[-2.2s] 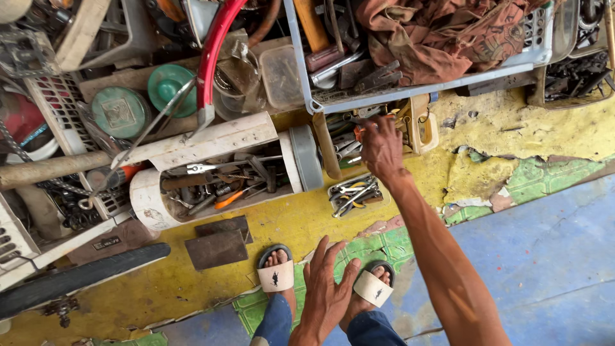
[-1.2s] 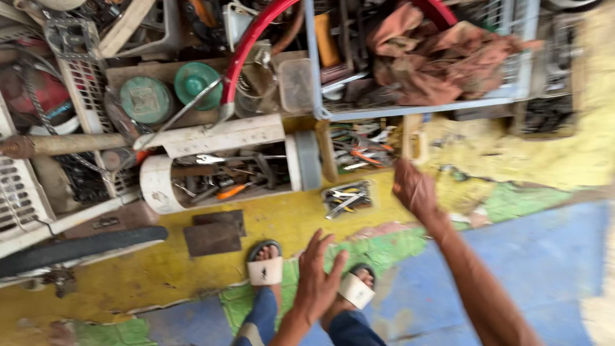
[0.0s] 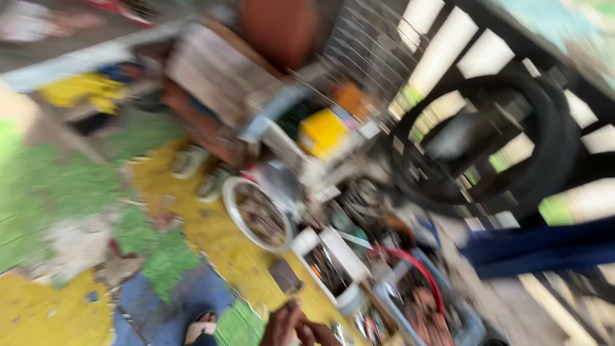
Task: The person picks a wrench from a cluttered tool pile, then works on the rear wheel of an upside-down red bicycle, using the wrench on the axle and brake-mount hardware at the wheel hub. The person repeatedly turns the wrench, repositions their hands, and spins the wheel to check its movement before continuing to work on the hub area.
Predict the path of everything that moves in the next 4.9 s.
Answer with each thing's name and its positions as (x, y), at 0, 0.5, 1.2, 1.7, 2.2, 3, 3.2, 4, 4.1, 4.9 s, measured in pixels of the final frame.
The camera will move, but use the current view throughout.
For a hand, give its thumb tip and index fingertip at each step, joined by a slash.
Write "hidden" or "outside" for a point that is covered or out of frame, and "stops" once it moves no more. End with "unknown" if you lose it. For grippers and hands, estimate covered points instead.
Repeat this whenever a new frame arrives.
small metal ring wrench: (231, 287) (142, 211) outside (111, 198) (245, 287) outside outside (326, 330) (319, 334) (265, 274)
small clear tray of wrenches: (340, 334) (340, 334) (340, 334) (340, 334) (340, 334) (340, 334) (340, 334) (335, 344) outside (294, 296)
left hand: (304, 313)/(303, 305) (138, 218)/(158, 230) outside/(15, 179) (113, 203)/(128, 221) (245, 289)/(244, 298) outside outside (327, 332)/(322, 331) (322, 334)/(316, 333) (265, 282)/(259, 285)
right hand: (302, 322)/(298, 315) (160, 234)/(159, 225) outside (106, 217)/(109, 207) (242, 302)/(245, 294) outside outside outside outside (325, 298)/(327, 297)

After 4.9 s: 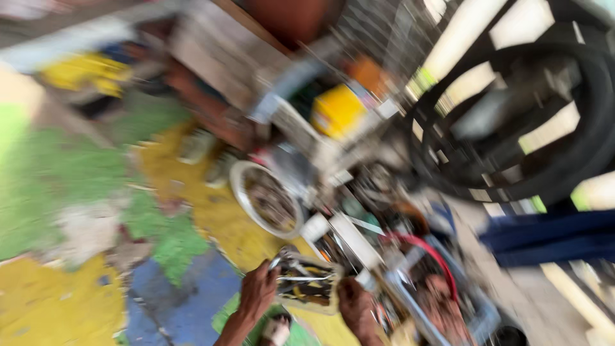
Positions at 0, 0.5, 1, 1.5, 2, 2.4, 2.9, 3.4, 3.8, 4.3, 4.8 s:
small metal ring wrench: (277, 259) (125, 173) (36, 152) (18, 89) (36, 42) (43, 27) (54, 20) (62, 22) (62, 21) hidden hidden
small clear tray of wrenches: (307, 283) (173, 181) (77, 164) (39, 76) (41, 28) (46, 11) outside outside outside (62, 3) outside
left hand: (277, 268)/(271, 271) (127, 177)/(127, 185) (42, 165)/(42, 178) (20, 88)/(26, 102) (36, 40)/(40, 52) (44, 27)/(49, 37) (59, 14)/(63, 25) (65, 16)/(68, 26) (62, 20)/(61, 23) (60, 7)/outside (63, 4)/outside
right hand: (339, 284)/(342, 284) (225, 169)/(230, 168) (127, 144)/(134, 145) (68, 56)/(76, 57) (70, 11)/(75, 15) (80, 2)/(79, 2) outside outside (70, 8)/(71, 6) (81, 24)/(76, 17) (69, 12)/outside

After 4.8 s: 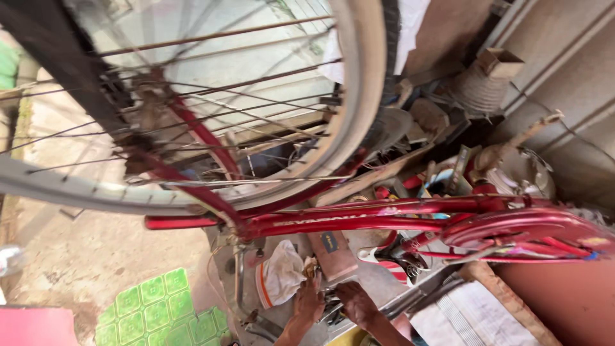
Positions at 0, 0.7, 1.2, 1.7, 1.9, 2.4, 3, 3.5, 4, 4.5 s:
small metal ring wrench: hidden (301, 251) (279, 220) (276, 216) (278, 215) (277, 216) (271, 221) (263, 223) (267, 222) (271, 220)
left hand: (323, 284)/(315, 256) (247, 259)/(245, 255) (218, 227)/(226, 218) (224, 221)/(226, 216) (229, 224)/(225, 211) (231, 227)/(231, 200) (232, 230)/(230, 200) (232, 230)/(230, 201) (232, 228)/(228, 195) (223, 215)/(222, 189)
right hand: (336, 308)/(327, 287) (301, 266)/(306, 256) (263, 215)/(260, 215) (262, 208)/(258, 214) (263, 206)/(257, 213) (263, 211)/(259, 214) (268, 231)/(273, 226) (263, 226)/(263, 217) (262, 221)/(255, 222) (261, 216)/(257, 215)

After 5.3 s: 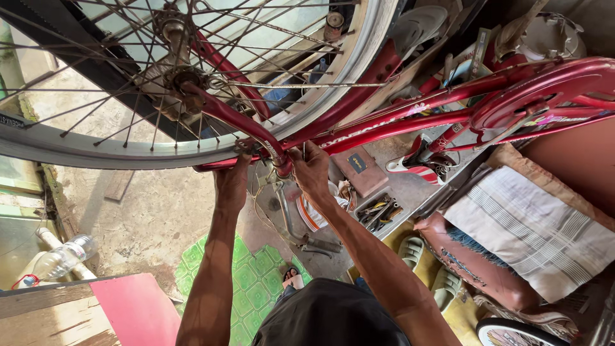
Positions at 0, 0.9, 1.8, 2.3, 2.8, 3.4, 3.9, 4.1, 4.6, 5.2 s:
left hand: (246, 155)/(232, 140) (246, 153)/(243, 141) (245, 158)/(239, 141) (246, 156)/(240, 140) (245, 155)/(240, 140) (254, 151)/(253, 140) (245, 147)/(246, 136) stops
right hand: (290, 147)/(286, 146) (289, 146)/(284, 147) (288, 144)/(284, 145) (286, 150)/(284, 150) (294, 157)/(290, 160) (296, 155)/(296, 152) (295, 154)/(292, 158) (293, 151)/(288, 145) (291, 151)/(291, 138) (294, 153)/(294, 141)

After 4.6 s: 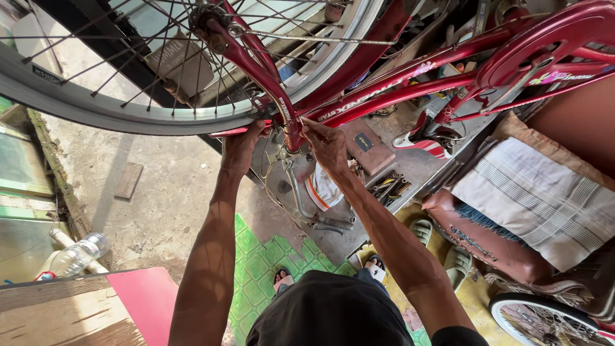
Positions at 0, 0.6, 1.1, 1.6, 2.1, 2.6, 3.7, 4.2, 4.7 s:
right hand: (300, 125)/(299, 114) (303, 127)/(302, 117) (304, 129)/(298, 125) (302, 128)/(303, 114) (306, 129)/(301, 124) (303, 131)/(303, 119) (300, 129)/(301, 116) (303, 124)/(299, 130) (302, 129)/(299, 117)

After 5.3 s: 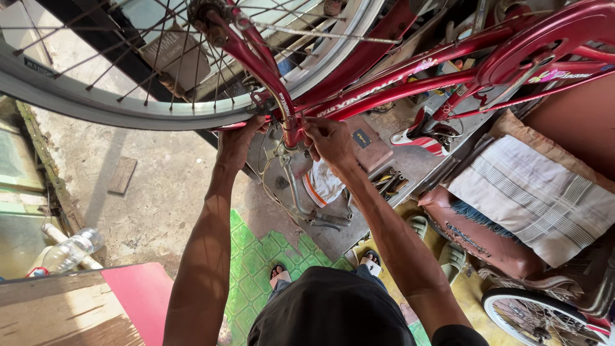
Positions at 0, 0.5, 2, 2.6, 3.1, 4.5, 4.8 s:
right hand: (306, 127)/(302, 122) (301, 126)/(300, 113) (307, 128)/(304, 115) (305, 128)/(300, 109) (310, 126)/(306, 108) (304, 128)/(301, 112) (298, 124)/(297, 104)

